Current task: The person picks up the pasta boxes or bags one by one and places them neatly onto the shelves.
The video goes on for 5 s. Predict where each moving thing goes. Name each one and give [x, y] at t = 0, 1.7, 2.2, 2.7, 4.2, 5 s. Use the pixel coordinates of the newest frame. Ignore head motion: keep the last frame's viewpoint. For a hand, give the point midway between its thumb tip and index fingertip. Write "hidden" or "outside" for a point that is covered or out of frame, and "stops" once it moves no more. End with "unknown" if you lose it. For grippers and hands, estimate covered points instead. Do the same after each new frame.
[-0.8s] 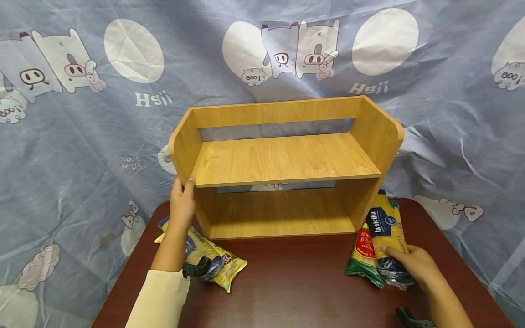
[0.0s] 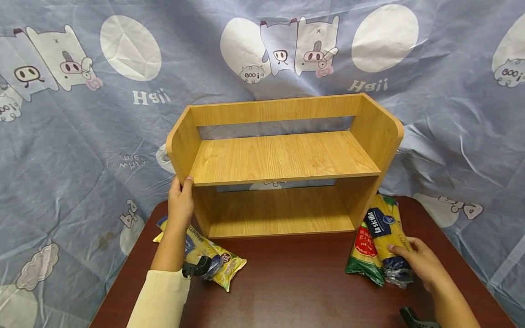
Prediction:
blue and yellow La Sicilia spaghetti bag: [386, 232] hidden hidden hidden [407, 178] [369, 185]

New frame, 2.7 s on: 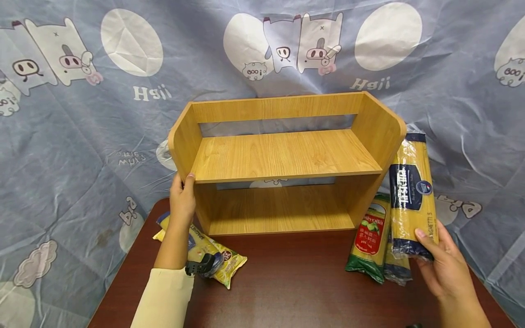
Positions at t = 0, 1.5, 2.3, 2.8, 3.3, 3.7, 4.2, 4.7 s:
blue and yellow La Sicilia spaghetti bag: hidden [410, 176] [371, 183] [370, 182] [370, 177] [365, 167] [365, 165] [361, 160]

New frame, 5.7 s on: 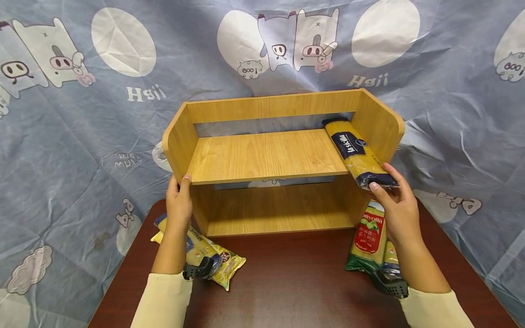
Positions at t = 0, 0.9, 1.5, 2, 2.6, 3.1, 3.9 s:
right hand: [386, 176] [394, 211] [391, 227] [393, 230] [388, 239] stops

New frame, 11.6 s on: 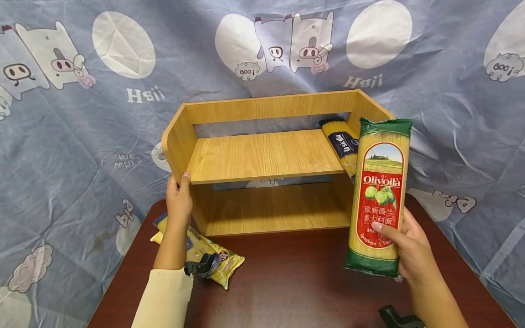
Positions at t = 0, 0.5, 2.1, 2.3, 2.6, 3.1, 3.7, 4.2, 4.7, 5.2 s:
green and red Olivoila spaghetti bag: [380, 196] [355, 200] hidden hidden [332, 181] [331, 177] [329, 172] [329, 172] [326, 165] [321, 155]
right hand: [384, 212] [362, 215] unknown

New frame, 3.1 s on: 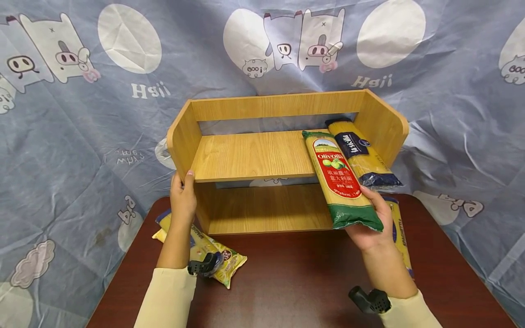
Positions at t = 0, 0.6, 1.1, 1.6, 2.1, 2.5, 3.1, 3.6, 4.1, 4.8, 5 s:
green and red Olivoila spaghetti bag: [337, 178] [335, 173] [335, 172] [333, 166] [328, 155] stops

